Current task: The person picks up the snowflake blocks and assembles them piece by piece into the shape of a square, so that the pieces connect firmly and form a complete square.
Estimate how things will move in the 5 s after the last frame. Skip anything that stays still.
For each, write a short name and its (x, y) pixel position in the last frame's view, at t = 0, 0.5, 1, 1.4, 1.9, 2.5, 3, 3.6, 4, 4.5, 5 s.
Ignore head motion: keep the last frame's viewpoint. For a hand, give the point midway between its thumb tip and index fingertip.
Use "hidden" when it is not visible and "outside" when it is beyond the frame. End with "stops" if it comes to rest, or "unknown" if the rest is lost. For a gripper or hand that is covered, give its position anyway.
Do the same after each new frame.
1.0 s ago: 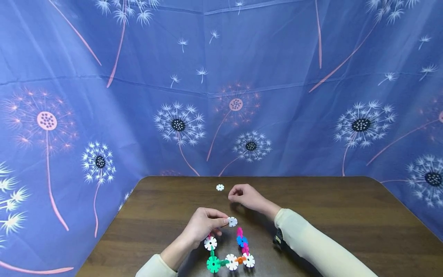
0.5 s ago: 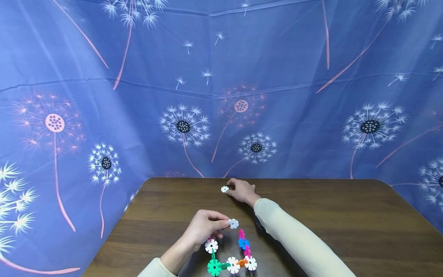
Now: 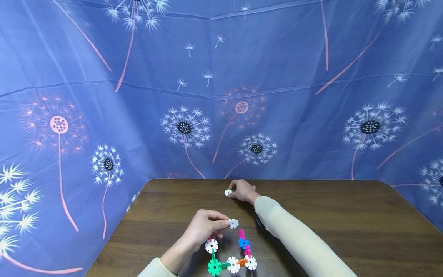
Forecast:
white snowflake block: (228, 192) (243, 199) (255, 218) (252, 219) (250, 222) (250, 223) (249, 223) (251, 221) (253, 222) (244, 219) (240, 215)
multicolored snowflake block frame: (230, 247) (231, 245) (236, 242) (237, 245) (236, 246) (235, 245) (237, 246) (241, 245) (240, 248) stops
left hand: (234, 224) (236, 221) (242, 220) (243, 221) (243, 223) (243, 222) (242, 223) (246, 222) (250, 225) (248, 223) (243, 219)
right hand: (233, 195) (248, 202) (259, 220) (256, 223) (254, 224) (254, 224) (254, 225) (256, 223) (257, 223) (254, 219) (252, 235)

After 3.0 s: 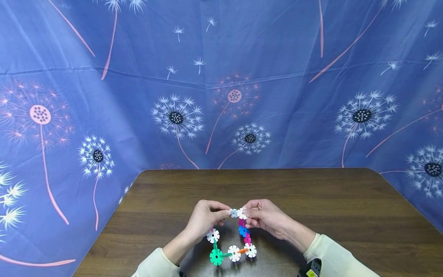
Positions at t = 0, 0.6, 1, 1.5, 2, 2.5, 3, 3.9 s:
white snowflake block: (242, 213) (244, 211) (246, 212) (237, 209) (233, 206) (230, 204) (233, 207) (235, 213)
multicolored snowflake block frame: (230, 235) (234, 234) (232, 238) (230, 240) (230, 239) (234, 236) (237, 238) (242, 243)
right hand: (246, 215) (249, 213) (250, 213) (247, 209) (245, 225) stops

